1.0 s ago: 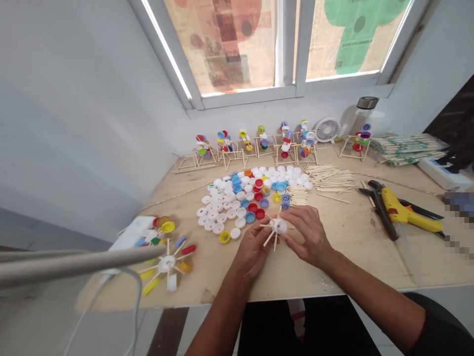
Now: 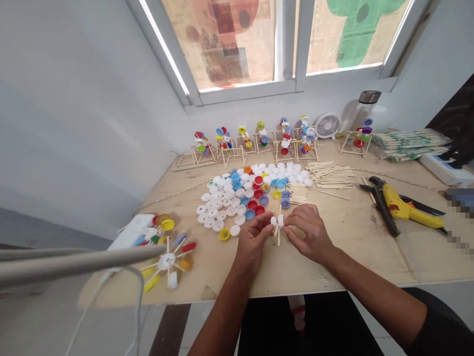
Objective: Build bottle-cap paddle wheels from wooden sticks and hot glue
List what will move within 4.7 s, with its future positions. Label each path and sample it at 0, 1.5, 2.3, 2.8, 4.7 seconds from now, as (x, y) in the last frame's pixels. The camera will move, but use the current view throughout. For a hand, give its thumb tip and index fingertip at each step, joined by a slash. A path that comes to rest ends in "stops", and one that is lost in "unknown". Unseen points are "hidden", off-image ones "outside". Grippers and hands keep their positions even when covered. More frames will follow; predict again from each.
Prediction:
white cap hub with wooden spokes: (278, 222) (277, 227) (280, 226) (284, 220) (262, 218)
left hand: (274, 226)/(271, 215) (273, 229)/(272, 219) (274, 228)/(274, 217) (272, 227)/(274, 214) (260, 215)/(260, 212)
right hand: (285, 229)/(284, 228) (301, 221)/(298, 215) (284, 234)/(281, 222) (290, 226)/(285, 218) (379, 262)/(362, 246)

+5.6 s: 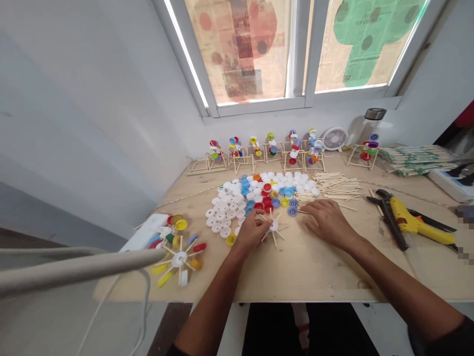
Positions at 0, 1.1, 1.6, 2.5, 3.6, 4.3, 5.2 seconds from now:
white cap hub with wooden spokes: (273, 225) (267, 225) (267, 225) (266, 225) (276, 229) (283, 221) (272, 214)
blue bottle cap: (293, 212) (286, 216) (289, 223) stops
blue bottle cap: (293, 204) hidden (285, 211) stops
left hand: (274, 220)/(267, 216) (261, 229)/(263, 225) (265, 231)/(267, 223) (267, 230)/(268, 217) (275, 238)/(279, 227) (282, 230)/(280, 215) (274, 220)/(270, 213)
right hand: (305, 219)/(300, 212) (290, 215)/(286, 214) (292, 222)/(284, 219) (293, 227)/(290, 220) (282, 232)/(277, 204) (289, 227)/(286, 199) (372, 193)/(371, 178)

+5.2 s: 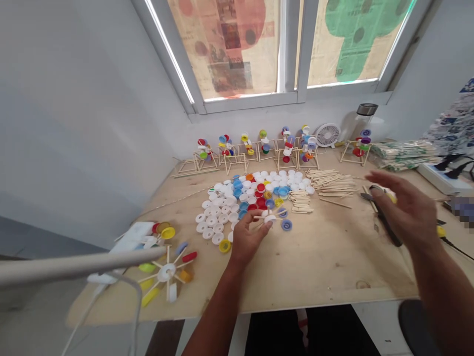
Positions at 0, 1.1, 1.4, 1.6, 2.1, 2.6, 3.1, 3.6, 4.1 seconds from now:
white cap hub with wooden spokes: (268, 217) (264, 214) (260, 212) (256, 212) stops
yellow hot glue gun: (391, 198) (356, 192) (349, 191) (302, 201) (292, 217) stops
left hand: (271, 223)/(266, 215) (266, 219)/(260, 213) (265, 218)/(257, 211) (261, 216)/(253, 210) stops

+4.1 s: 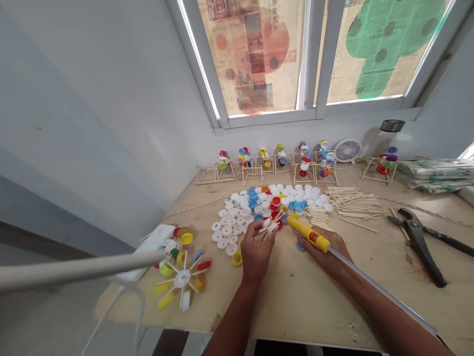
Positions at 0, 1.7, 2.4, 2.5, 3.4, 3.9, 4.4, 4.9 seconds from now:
yellow hot glue gun: (310, 234) (310, 234) (309, 233) (309, 233) (319, 227) (391, 220) (422, 232) (430, 232)
right hand: (300, 239)/(312, 246) (301, 240)/(309, 246) (302, 240)/(310, 247) (302, 239)/(310, 247) (305, 232)/(306, 232) (377, 224)/(384, 224) (430, 239)/(422, 236) (432, 240)/(429, 232)

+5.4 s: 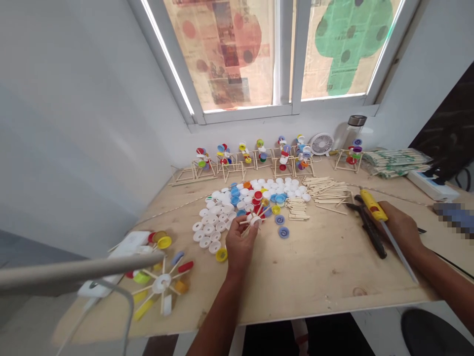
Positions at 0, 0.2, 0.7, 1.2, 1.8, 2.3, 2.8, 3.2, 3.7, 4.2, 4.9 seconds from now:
white cap hub with wooden spokes: (253, 219) (253, 219) (253, 219) (252, 219) (253, 221) (257, 222) (266, 226) (267, 227) (268, 227) (268, 227) (272, 231)
yellow hot glue gun: (374, 208) (366, 204) (377, 220) stops
blue bottle cap: (284, 232) (284, 232) (284, 232) (284, 232) (284, 232) (290, 215) (286, 217) (286, 221) (285, 221) (286, 222) (289, 228)
left hand: (258, 223)/(249, 219) (257, 223)/(249, 219) (258, 223)/(250, 219) (257, 222)/(248, 218) (257, 224)/(249, 219) (260, 225)/(254, 220) (268, 231)/(263, 223) (270, 232)/(265, 224) (270, 231)/(265, 225) (270, 232)/(266, 225) (274, 236)/(270, 235)
right hand: (370, 214)/(375, 213) (363, 211)/(367, 212) (384, 223)/(378, 220) (392, 220)/(385, 208) (282, 235)/(287, 230) (291, 221)/(288, 214) (288, 226)/(281, 214) (287, 228)/(280, 219) (286, 229)/(280, 221) stops

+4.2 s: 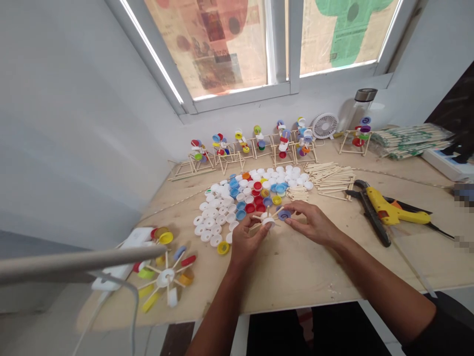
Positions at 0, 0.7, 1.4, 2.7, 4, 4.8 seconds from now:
white cap hub with wooden spokes: (267, 220) (272, 224) (278, 222) (249, 213) (252, 212) (262, 205)
blue bottle cap: (285, 215) (288, 222) hidden (265, 214) (269, 218) (276, 216)
left hand: (269, 225)/(265, 217) (274, 228)/(270, 227) (277, 233)/(271, 216) (249, 217)/(244, 213) (253, 216)/(249, 213) (262, 207)/(260, 207)
right hand: (286, 221)/(279, 212) (286, 224)/(280, 212) (284, 226)/(284, 222) (297, 190)/(291, 192) (280, 211)/(277, 202) (285, 199)/(283, 195)

